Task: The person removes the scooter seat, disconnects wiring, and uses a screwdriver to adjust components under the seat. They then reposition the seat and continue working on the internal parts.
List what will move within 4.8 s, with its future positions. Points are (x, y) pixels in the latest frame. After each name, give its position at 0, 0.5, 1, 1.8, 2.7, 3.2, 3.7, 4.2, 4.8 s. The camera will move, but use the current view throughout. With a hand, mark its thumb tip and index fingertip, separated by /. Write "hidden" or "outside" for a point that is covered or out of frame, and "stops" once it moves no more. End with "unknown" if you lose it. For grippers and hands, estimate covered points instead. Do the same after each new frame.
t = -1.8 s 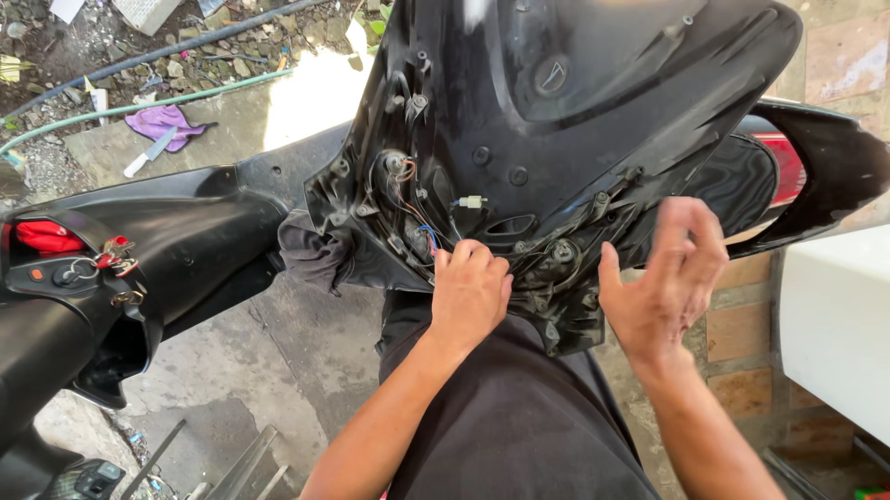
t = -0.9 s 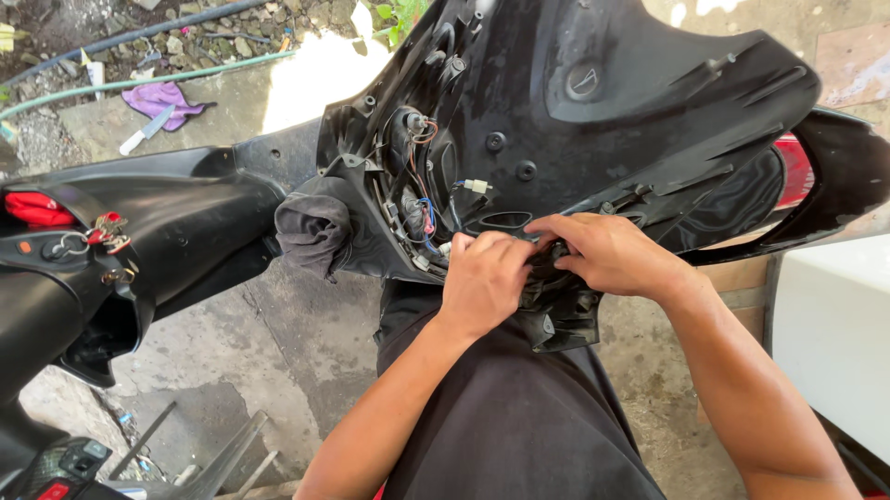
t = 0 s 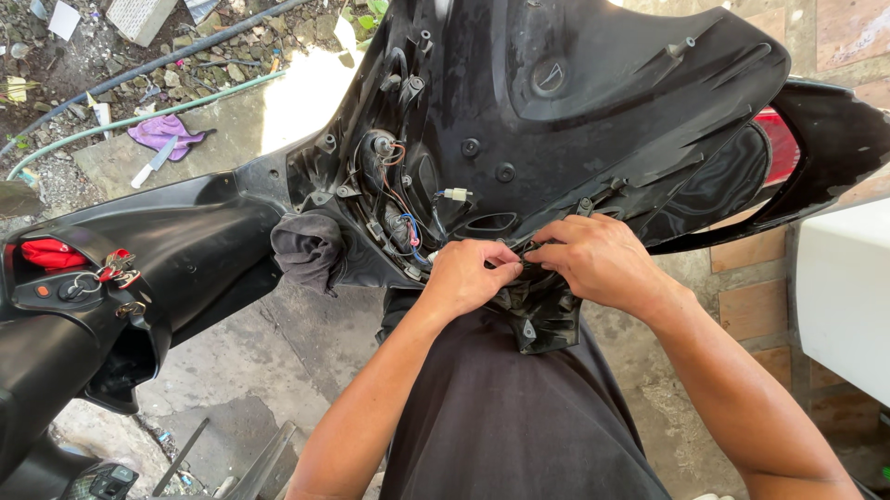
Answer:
left hand: (518, 268)/(516, 261) (513, 275)/(509, 270) (511, 277)/(504, 267) (508, 279)/(516, 263) (503, 281)/(517, 265) (505, 280)/(505, 277) (509, 278)/(523, 264) (506, 282)/(508, 272) (500, 284)/(504, 271)

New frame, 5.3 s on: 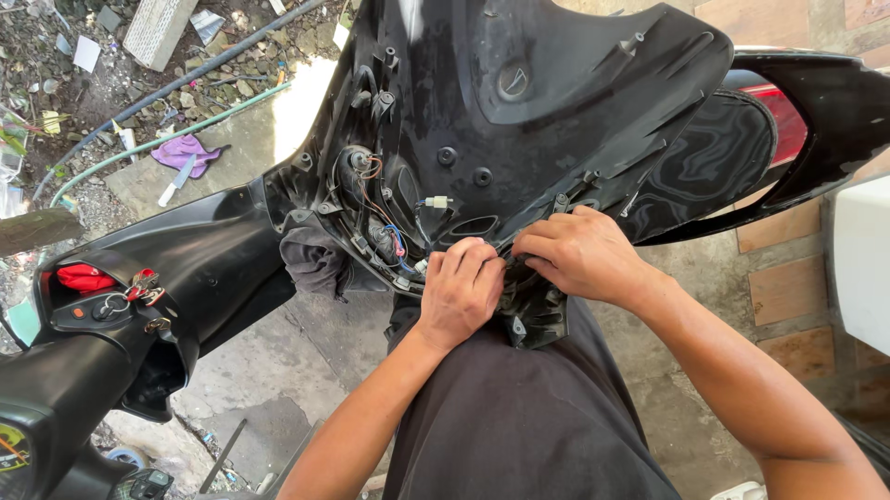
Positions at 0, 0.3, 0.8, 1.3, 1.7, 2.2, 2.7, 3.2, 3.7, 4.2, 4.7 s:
black plastic scooter front fairing: (496, 151) (497, 150) (490, 149) (485, 149) (483, 149) (482, 152) (480, 148) (485, 152) (473, 154) stops
left hand: (500, 271)/(500, 262) (503, 272)/(503, 264) (511, 276)/(507, 269) (512, 267)/(503, 261) (515, 267)/(502, 268) (518, 261)/(506, 260) (512, 249)/(505, 244) (483, 294)/(471, 277) (435, 286)/(431, 266) (451, 287)/(448, 273) (454, 294)/(446, 271)
right hand: (528, 264)/(521, 253) (525, 259)/(518, 252) (532, 257)/(515, 250) (532, 253)/(517, 245) (523, 252)/(523, 245) (525, 247)/(507, 231) (542, 257)/(526, 255) (524, 262)/(506, 247) (526, 250)/(516, 247) (515, 274)/(511, 258) (515, 261)/(512, 255)

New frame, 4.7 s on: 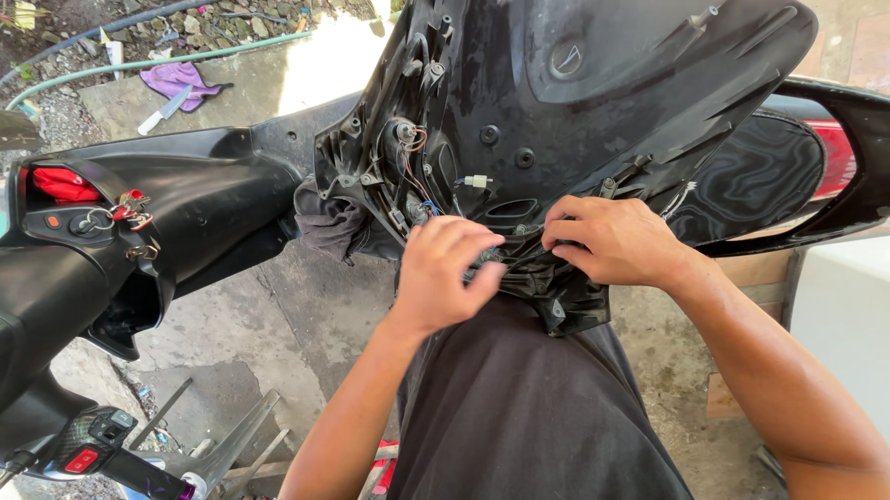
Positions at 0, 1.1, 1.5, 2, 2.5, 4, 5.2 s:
left hand: (494, 271)/(493, 246) (491, 278)/(487, 258) (474, 272)/(474, 260) (494, 264)/(488, 258) (514, 270)/(510, 264) (532, 272)/(524, 248) (494, 264)/(492, 246)
right hand: (558, 253)/(555, 247) (555, 256)/(556, 247) (550, 258)/(546, 249) (551, 266)/(535, 246) (543, 266)/(537, 254) (548, 258)/(547, 248) (555, 239)/(562, 230)

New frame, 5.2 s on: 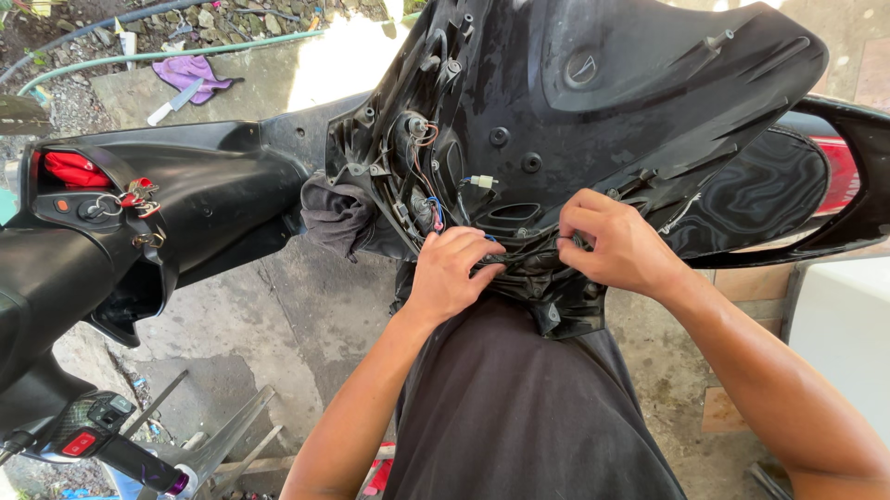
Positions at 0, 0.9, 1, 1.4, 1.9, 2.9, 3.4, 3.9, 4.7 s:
black plastic scooter front fairing: (551, 140) (552, 138) (551, 138) (551, 140) (550, 144) (550, 136) (551, 140) (546, 146) (572, 148)
dark grey rag: (337, 212) (337, 212) (337, 212) (337, 212) (337, 212) (337, 212) (337, 212) (335, 213) (384, 168)
left hand: (500, 269)/(499, 251) (538, 255)/(535, 246) (537, 258)/(535, 251) (536, 259)/(534, 254) (535, 263)/(537, 246) (414, 228)/(394, 205) (410, 229)/(390, 208) (358, 237)/(336, 203) (425, 201)/(405, 183)
right hand: (562, 246)/(570, 238) (566, 233)/(555, 216) (560, 230)/(543, 224) (562, 253)/(544, 241) (569, 251)/(550, 229) (541, 219)/(539, 201) (447, 209)/(459, 203) (451, 226)/(471, 216) (684, 163)/(793, 117)

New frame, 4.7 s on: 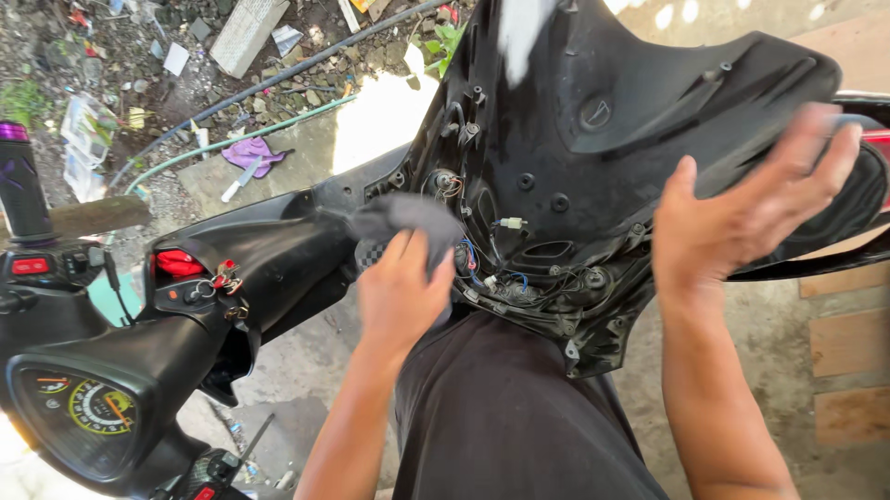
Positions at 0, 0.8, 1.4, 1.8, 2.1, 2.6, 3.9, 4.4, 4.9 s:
black plastic scooter front fairing: (577, 181) (592, 162) (566, 165) (561, 165) (563, 165) (559, 168) (557, 178) (577, 172) (563, 169)
dark grey rag: (410, 229) (498, 187) (465, 240) (467, 232) (514, 203) (318, 266) (369, 237) (280, 280) (419, 216)
left hand: (451, 256)/(430, 244) (512, 166)/(499, 145) (495, 244)/(493, 241) (502, 227)/(501, 229) (509, 186)/(491, 185) (371, 279)/(361, 285) (374, 250)/(363, 242) (212, 271)/(225, 228) (409, 210)/(419, 178)
right hand: (696, 171)/(793, 116) (714, 161)/(744, 120) (689, 156)/(713, 121) (684, 152)/(710, 110) (687, 148)/(711, 108) (683, 148)/(722, 82) (681, 159)/(726, 83) (705, 166)/(749, 107) (675, 117)/(690, 68)

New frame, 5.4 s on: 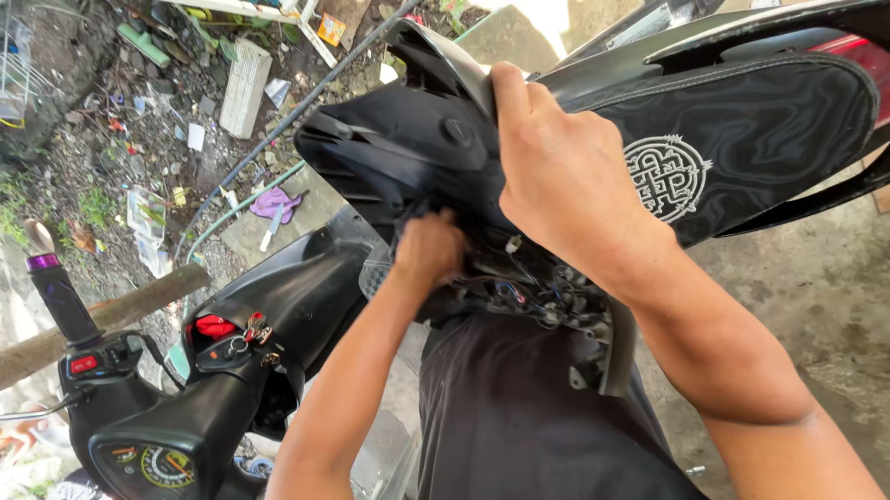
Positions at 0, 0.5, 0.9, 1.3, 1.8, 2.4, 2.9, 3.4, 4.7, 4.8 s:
black plastic scooter front fairing: (466, 194) (459, 196) (473, 194) (463, 214) (471, 196) (708, 116) (649, 58) (598, 36) (626, 12) (627, 21)
dark grey rag: (414, 218) (408, 225) (410, 232) (442, 277) (468, 264) (525, 187) (513, 150) (545, 121) (575, 137) (542, 118)
left hand: (460, 253)/(460, 252) (454, 252)/(453, 251) (455, 261)/(460, 255) (513, 292)/(500, 288) (522, 275)/(520, 277) (564, 205)/(592, 168) (548, 182)/(585, 150) (560, 166)/(568, 135) (566, 162)/(583, 127) (551, 151)/(566, 120)
right hand: (523, 148)/(511, 82) (515, 138)/(500, 81) (566, 226)/(546, 111) (578, 290)/(556, 199) (607, 294)/(601, 216) (798, 307)/outside (696, 290)/(817, 231) (697, 317)/(800, 263) (746, 291)/(863, 249) (746, 286)/(863, 247)

